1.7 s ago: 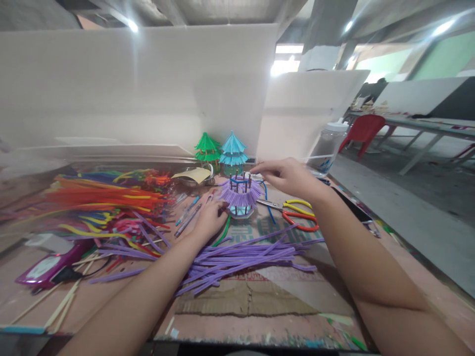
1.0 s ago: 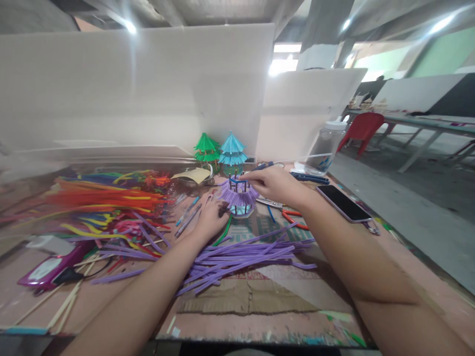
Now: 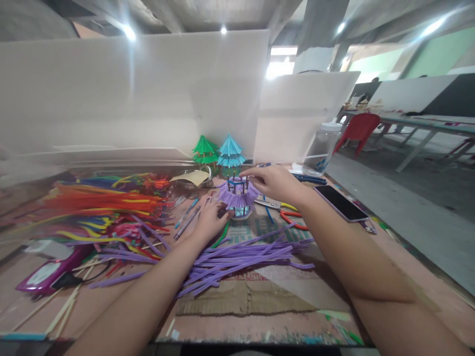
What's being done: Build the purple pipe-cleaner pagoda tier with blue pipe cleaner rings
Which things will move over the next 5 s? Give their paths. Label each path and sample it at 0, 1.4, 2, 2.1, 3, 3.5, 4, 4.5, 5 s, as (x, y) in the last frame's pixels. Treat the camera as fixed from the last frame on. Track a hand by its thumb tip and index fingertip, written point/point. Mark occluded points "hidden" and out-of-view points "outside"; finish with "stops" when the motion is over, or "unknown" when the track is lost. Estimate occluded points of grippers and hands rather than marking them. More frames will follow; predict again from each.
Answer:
long blue pipe cleaner: (268, 212) (268, 212) (268, 212) (268, 212) (263, 209) (273, 193) (263, 149) (268, 147) (317, 173)
left hand: (231, 211)/(227, 211) (217, 217)/(215, 221) unknown
right hand: (251, 178)/(240, 176) (264, 170)/(252, 169) (265, 170)/(254, 170) (269, 169)/(259, 169) (271, 197)/(264, 197) (280, 185)/(276, 183) (293, 147)/(281, 145) (287, 148)/(274, 147) (253, 167)/(249, 168)

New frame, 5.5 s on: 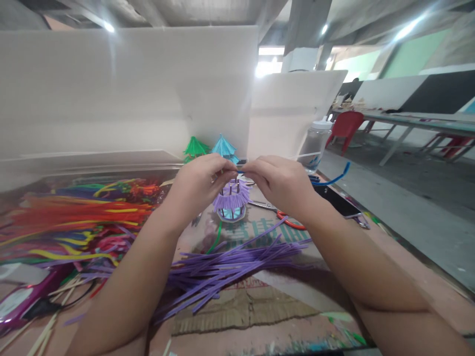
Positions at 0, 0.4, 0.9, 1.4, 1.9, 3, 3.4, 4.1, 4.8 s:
long blue pipe cleaner: (325, 183) (327, 181) (328, 187) (318, 189) (311, 189) (312, 182) (307, 177) (311, 193) (309, 188)
left hand: (235, 173)/(234, 175) (230, 172)/(228, 177) (234, 177)/(233, 177) (228, 176)/(231, 176) (218, 200)/(216, 169) (230, 203)/(226, 166) (231, 203)/(229, 167) stops
right hand: (249, 171)/(243, 174) (249, 172)/(244, 176) (246, 172)/(242, 174) (242, 175)/(238, 175) (245, 174)/(241, 175) (251, 173)/(247, 176) (247, 177)/(245, 181) (242, 183)/(237, 186) (241, 183)/(237, 188)

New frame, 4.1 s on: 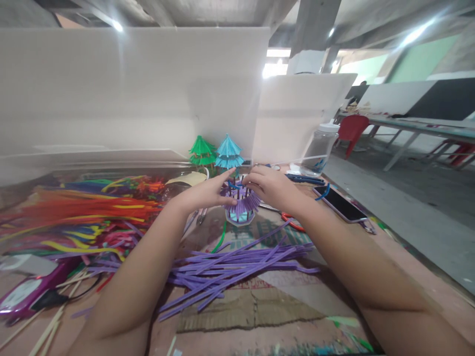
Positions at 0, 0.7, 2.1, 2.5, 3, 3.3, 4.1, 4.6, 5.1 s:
long blue pipe cleaner: (319, 196) (318, 191) (313, 187) (315, 187) (312, 188) (313, 188) (317, 190) stops
left hand: (237, 203)/(237, 169) (236, 203)/(235, 169) (239, 185)/(239, 187) stops

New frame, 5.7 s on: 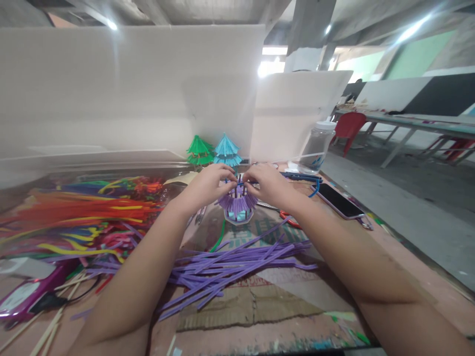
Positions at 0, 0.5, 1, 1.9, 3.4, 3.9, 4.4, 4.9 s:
long blue pipe cleaner: (314, 191) (311, 178) (317, 183) (259, 166) (258, 167) (261, 175) (265, 174) (268, 184)
red and yellow scissors: (284, 216) (284, 216) (284, 216) (284, 216) hidden hidden hidden (285, 188)
left hand: (237, 183)/(237, 185) (245, 174)/(246, 175) (254, 174)/(259, 170) (230, 156)/(229, 163) (236, 158)/(234, 163) (244, 170)/(242, 173) (248, 175)/(247, 177) (241, 168)/(239, 173)
right hand: (247, 184)/(244, 184) (251, 173)/(252, 175) (258, 165)/(258, 169) (287, 188)/(281, 187) unknown

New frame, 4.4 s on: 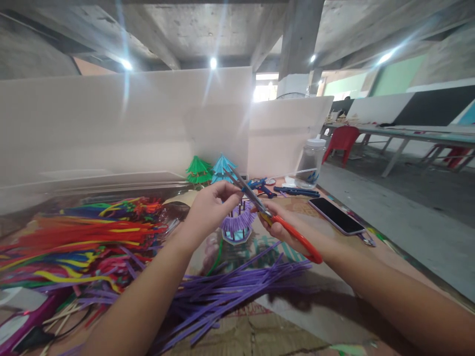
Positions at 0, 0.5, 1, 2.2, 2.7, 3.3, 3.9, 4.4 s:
long blue pipe cleaner: (258, 193) (262, 202) (266, 212) stops
short blue pipe cleaner piece: hidden (235, 190) (221, 176) (212, 179) (219, 193) (228, 201) stops
red and yellow scissors: hidden (275, 208) (279, 228) (268, 225) stops
blue hot glue gun: (258, 184) (258, 184) (258, 184) hidden (263, 181) (261, 195) stops
left hand: (240, 195)/(240, 197) (235, 189)/(233, 192) (219, 180)/(219, 176) (211, 176)/(208, 179) (214, 192)/(222, 194) (226, 202)/(228, 202) (224, 205)/(228, 205) (226, 205)/(229, 207)

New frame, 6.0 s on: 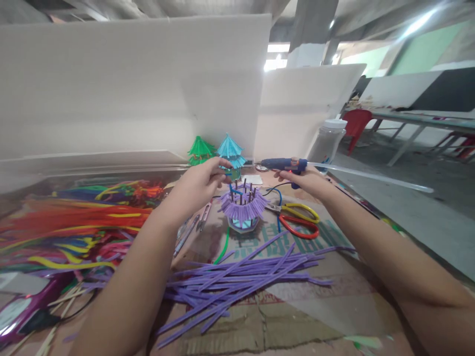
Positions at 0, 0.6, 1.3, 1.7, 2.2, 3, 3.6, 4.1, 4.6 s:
short blue pipe cleaner piece: (229, 170) (231, 172) (242, 177) (243, 181) (239, 189) stops
blue hot glue gun: (286, 165) (276, 167) (262, 169) stops
left hand: (222, 177)/(232, 170) (228, 173)/(226, 179) (236, 180)/(234, 184) (242, 184)/(239, 188) (238, 195)/(239, 189) (237, 193)/(235, 193) stops

